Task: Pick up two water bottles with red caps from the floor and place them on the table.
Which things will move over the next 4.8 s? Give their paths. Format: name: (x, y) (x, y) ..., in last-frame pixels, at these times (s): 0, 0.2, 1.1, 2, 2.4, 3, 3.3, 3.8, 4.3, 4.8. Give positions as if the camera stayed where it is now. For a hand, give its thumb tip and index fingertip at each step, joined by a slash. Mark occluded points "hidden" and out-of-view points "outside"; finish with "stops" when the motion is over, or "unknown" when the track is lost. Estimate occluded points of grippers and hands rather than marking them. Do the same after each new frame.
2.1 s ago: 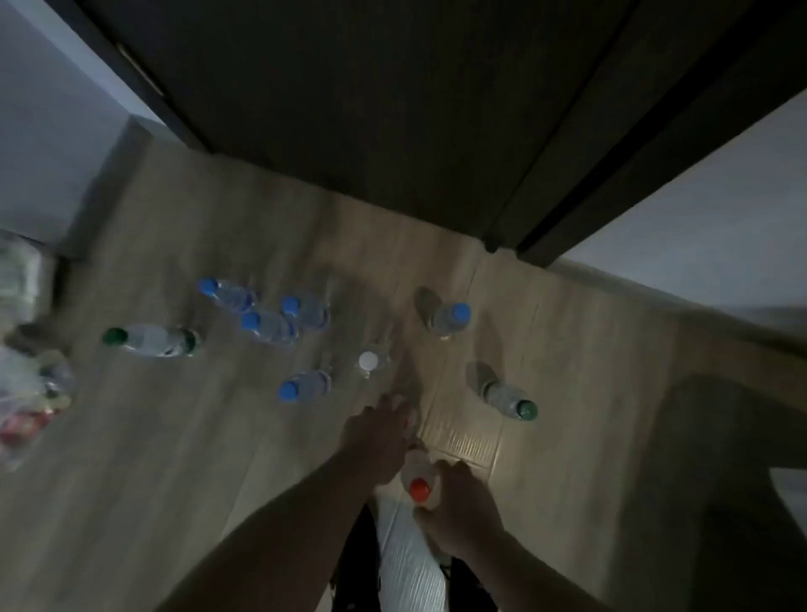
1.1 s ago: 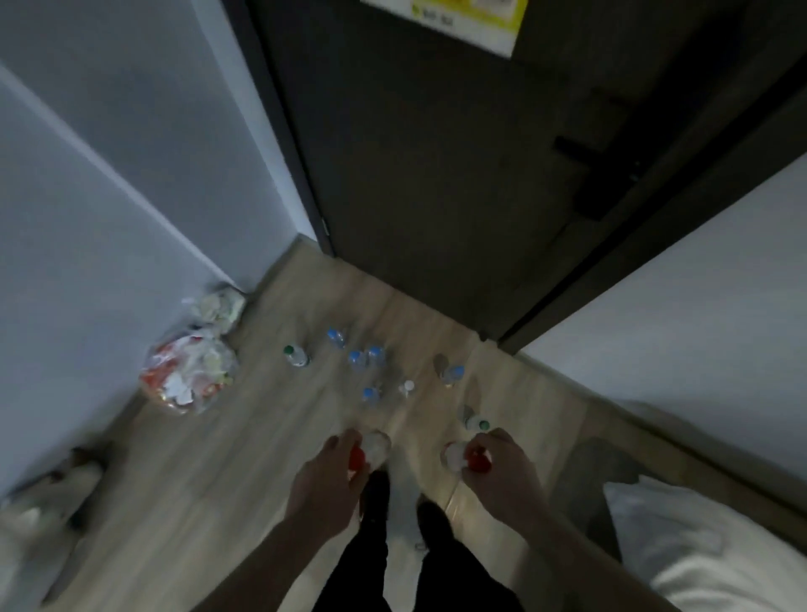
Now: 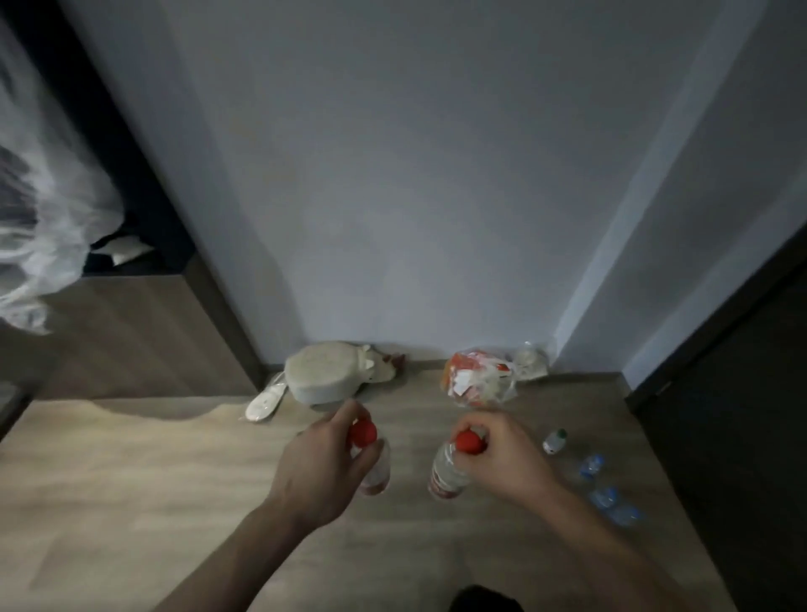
red-capped water bottle: (371, 459) (268, 429) outside outside outside outside outside outside outside outside
red-capped water bottle: (453, 467) (361, 433) outside outside outside outside outside outside outside outside
left hand: (379, 441)/(359, 432) (281, 410)/(262, 407) outside outside outside outside outside outside outside outside
right hand: (453, 458)/(448, 445) (365, 421)/(358, 408) outside outside outside outside outside outside outside outside

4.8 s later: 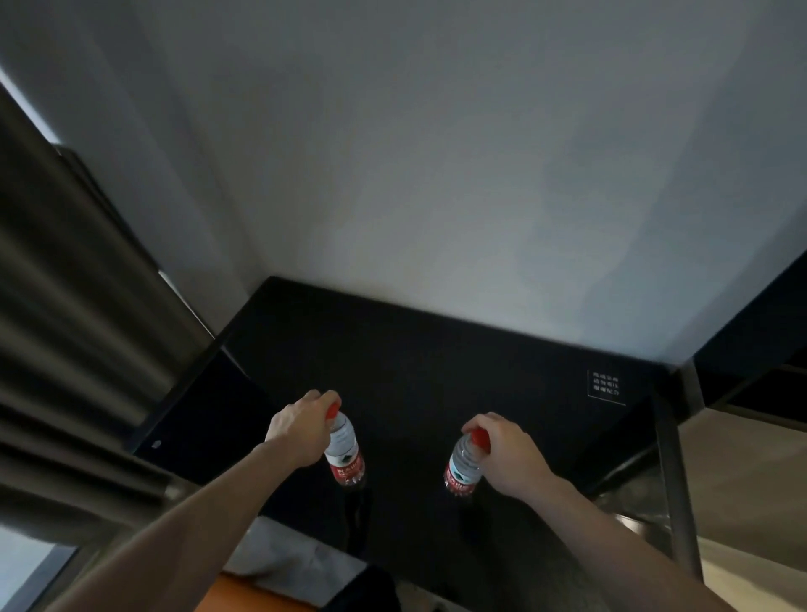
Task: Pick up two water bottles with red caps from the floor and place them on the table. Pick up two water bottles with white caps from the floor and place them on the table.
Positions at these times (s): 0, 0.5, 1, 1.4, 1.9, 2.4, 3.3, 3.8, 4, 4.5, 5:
red-capped water bottle: (343, 450) (321, 399) (258, 298) (240, 294) (244, 288) (228, 259) hidden hidden hidden hidden hidden
red-capped water bottle: (465, 464) (442, 434) (341, 330) (300, 316) (283, 311) (277, 303) hidden hidden hidden hidden hidden
left hand: (331, 413)/(339, 403) (312, 374)/(317, 374) (257, 294)/(262, 286) (241, 282)/(246, 278) (246, 277)/(257, 271) (250, 275)/(267, 263) (592, 575)/(651, 554) outside outside unknown
right hand: (465, 451)/(459, 430) (440, 416)/(430, 403) (357, 324)/(346, 318) (308, 306)/(304, 300) (288, 303)/(286, 294) (291, 302)/(302, 283) outside outside outside unknown

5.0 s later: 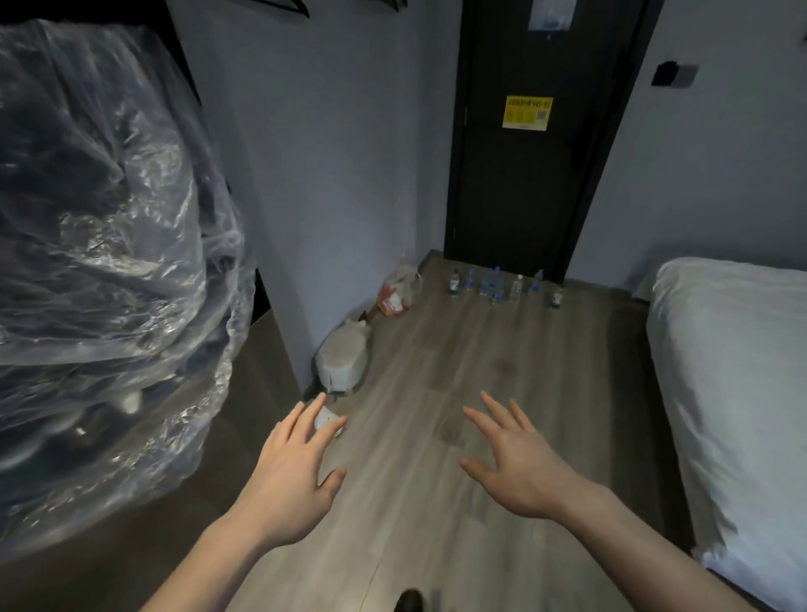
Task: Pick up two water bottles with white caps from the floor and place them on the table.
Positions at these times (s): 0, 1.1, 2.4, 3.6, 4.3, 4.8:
white-capped clear bottle: (516, 289) (516, 289) (516, 289) (516, 289) (514, 288) (527, 247)
blue-capped water bottle: (497, 293) (497, 293) (497, 293) (497, 293) (497, 292) (509, 253)
left hand: (342, 467)/(344, 415) (542, 229)/(537, 206) (549, 185)/(544, 173) (509, 243)/(504, 240) (504, 278)/(498, 277) (516, 235)/(509, 235)
right hand: (458, 459)/(463, 405) (593, 235)/(594, 218) (592, 182)/(590, 176) (528, 233)/(525, 233) (517, 278)/(514, 275) (530, 234)/(528, 232)

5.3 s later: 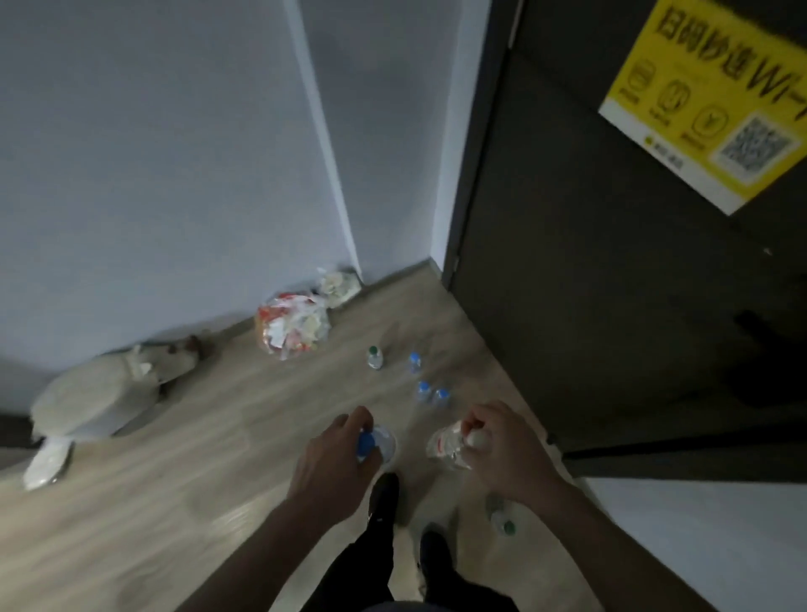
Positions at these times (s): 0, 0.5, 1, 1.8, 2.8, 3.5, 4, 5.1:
white-capped clear bottle: (454, 443) (326, 506) outside outside hidden hidden hidden hidden
blue-capped water bottle: (376, 444) (187, 603) outside outside hidden hidden hidden hidden
left hand: (383, 449)/(374, 433) (161, 601)/outside outside unknown
right hand: (463, 450)/(464, 431) (306, 519)/(304, 509) outside outside unknown

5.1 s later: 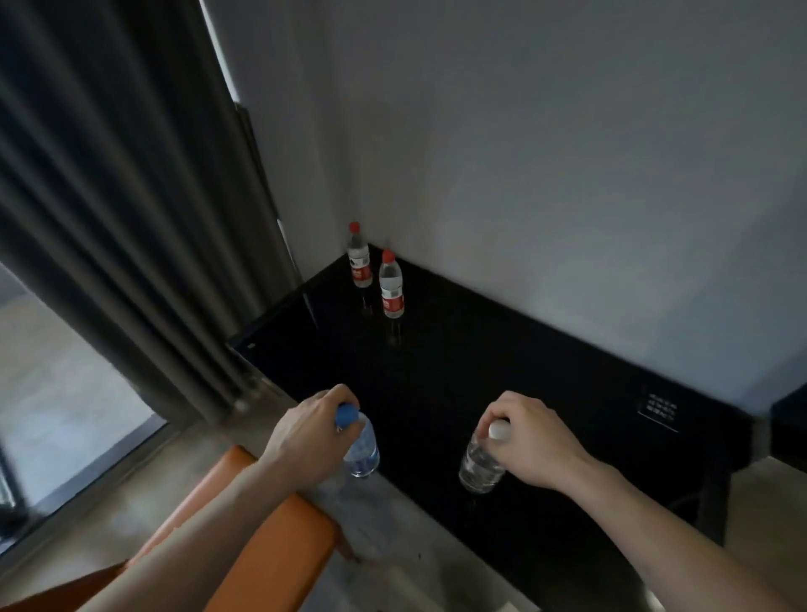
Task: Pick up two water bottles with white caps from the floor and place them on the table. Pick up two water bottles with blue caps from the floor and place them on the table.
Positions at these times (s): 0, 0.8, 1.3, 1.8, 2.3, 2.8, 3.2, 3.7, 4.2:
white-capped clear bottle: (484, 461) (453, 361) (389, 303) (388, 298) (399, 292) hidden hidden hidden hidden
blue-capped water bottle: (357, 442) (345, 335) (336, 292) (334, 287) (338, 286) hidden hidden hidden hidden
left hand: (362, 415)/(354, 409) (351, 321)/(345, 316) (345, 296)/(344, 290) (342, 296)/(338, 287) (454, 343)/(470, 323) outside unknown
right hand: (486, 437)/(479, 440) (456, 359)/(450, 352) (394, 313)/(395, 310) (395, 316)/(403, 296) (498, 396)/(542, 361) outside unknown

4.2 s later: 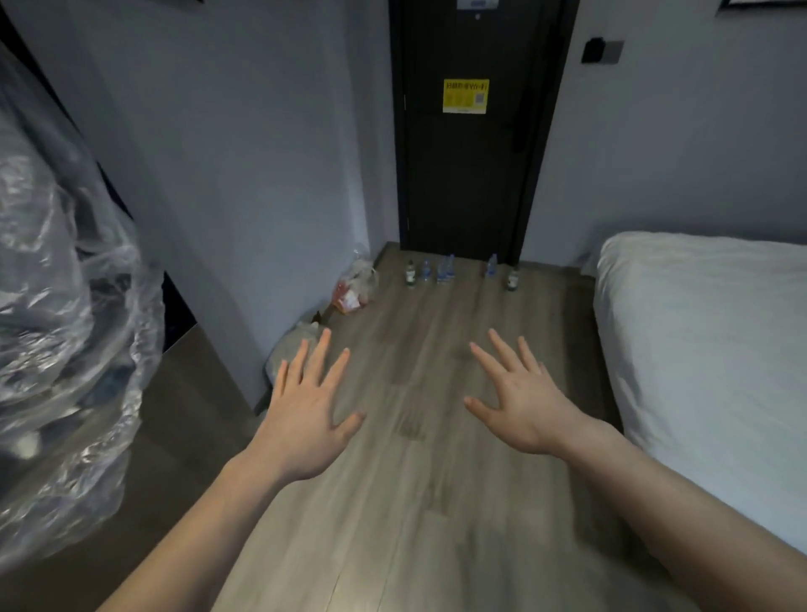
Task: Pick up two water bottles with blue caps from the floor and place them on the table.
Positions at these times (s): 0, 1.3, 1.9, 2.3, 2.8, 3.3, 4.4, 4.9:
blue-capped water bottle: (441, 271) (441, 271) (441, 271) (441, 271) (441, 271) (441, 271) (443, 239) (442, 182)
blue-capped water bottle: (450, 266) (450, 266) (450, 266) (450, 266) (450, 266) (450, 266) (456, 233) (459, 177)
left hand: (364, 404)/(345, 343) (445, 190)/(438, 173) (455, 168)/(451, 157) (461, 165)/(458, 160) (451, 175)/(443, 174) (443, 218)/(437, 219) (444, 222)/(440, 222) (445, 161)/(440, 160)
right hand: (463, 395)/(472, 339) (488, 191)/(492, 178) (495, 164)/(498, 153) (495, 160)/(498, 154) (473, 170)/(471, 168) (457, 213)/(456, 214) (455, 221)/(453, 216) (461, 161)/(459, 156)

